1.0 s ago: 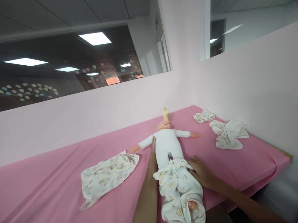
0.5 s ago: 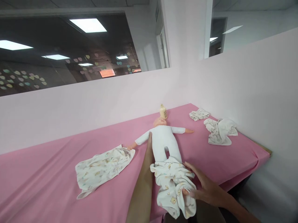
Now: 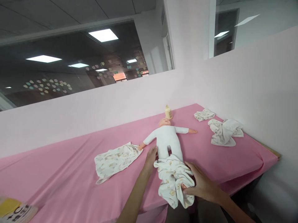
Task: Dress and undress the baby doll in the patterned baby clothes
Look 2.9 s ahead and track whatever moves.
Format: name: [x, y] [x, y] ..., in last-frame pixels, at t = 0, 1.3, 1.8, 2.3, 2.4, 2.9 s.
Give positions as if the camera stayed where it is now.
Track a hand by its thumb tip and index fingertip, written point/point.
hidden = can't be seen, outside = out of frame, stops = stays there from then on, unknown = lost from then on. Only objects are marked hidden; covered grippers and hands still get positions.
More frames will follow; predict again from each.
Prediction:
patterned baby pants: [175, 180] [181, 189] [181, 194] [185, 209] [188, 217] outside
right hand: [188, 192]/[184, 163] [185, 189]/[187, 187] [187, 191]/[186, 191] [203, 213]/[195, 195] outside/[197, 197] [224, 214]/[220, 199]

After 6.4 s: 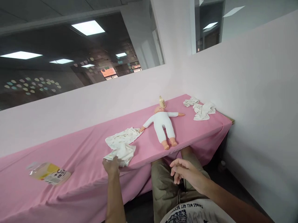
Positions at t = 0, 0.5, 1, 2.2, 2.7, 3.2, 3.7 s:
patterned long-sleeved baby shirt: [204, 111] [204, 111] [203, 112] [166, 131] [165, 138] [173, 137] [164, 152]
right hand: [173, 167]/[172, 167] [195, 137]/[194, 136] [210, 111]/[208, 106] [168, 130]/[169, 129] [165, 133]/[166, 132] [156, 122]/[155, 123] [175, 131]/[180, 131]

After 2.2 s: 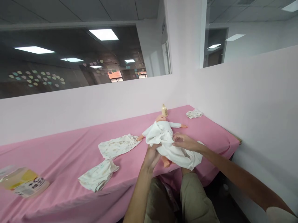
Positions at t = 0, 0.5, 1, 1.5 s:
patterned long-sleeved baby shirt: [170, 146] [167, 153] [177, 154] [167, 172]
left hand: [163, 144]/[161, 133] [151, 150]/[153, 141] [163, 140]/[164, 132] [143, 159]/[134, 163]
right hand: [172, 145]/[173, 143] [169, 148]/[170, 146] [161, 135]/[160, 136] [183, 149]/[187, 148]

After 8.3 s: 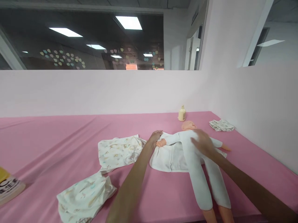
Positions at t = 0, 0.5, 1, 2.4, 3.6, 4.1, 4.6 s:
patterned long-sleeved baby shirt: [172, 158] [171, 153] [177, 155] [212, 153] [216, 156] [217, 152] [215, 154]
left hand: [164, 133]/[164, 132] [162, 127]/[163, 123] [178, 133]/[180, 129] [212, 144]/[211, 137] [227, 146]/[223, 140] [219, 142]/[214, 140] [215, 144]/[212, 144]
right hand: [192, 138]/[191, 131] [165, 140]/[163, 137] [171, 142]/[172, 141] [248, 137]/[245, 138] [219, 138]/[222, 138] [226, 134]/[225, 134] [218, 138]/[216, 137]

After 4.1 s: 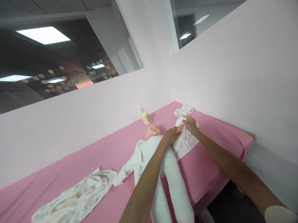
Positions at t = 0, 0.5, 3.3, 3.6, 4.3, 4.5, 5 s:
patterned long-sleeved baby shirt: [183, 142] [181, 146] [155, 167] stops
left hand: [180, 132]/[177, 132] [178, 136]/[177, 137] [145, 142]/[146, 143] [147, 142]/[148, 144] [150, 142]/[152, 144] stops
right hand: [184, 121]/[184, 122] [178, 129]/[176, 129] [157, 135]/[158, 133] [159, 137]/[161, 137] [155, 138]/[154, 140] [153, 139]/[152, 140] [153, 141]/[151, 142]

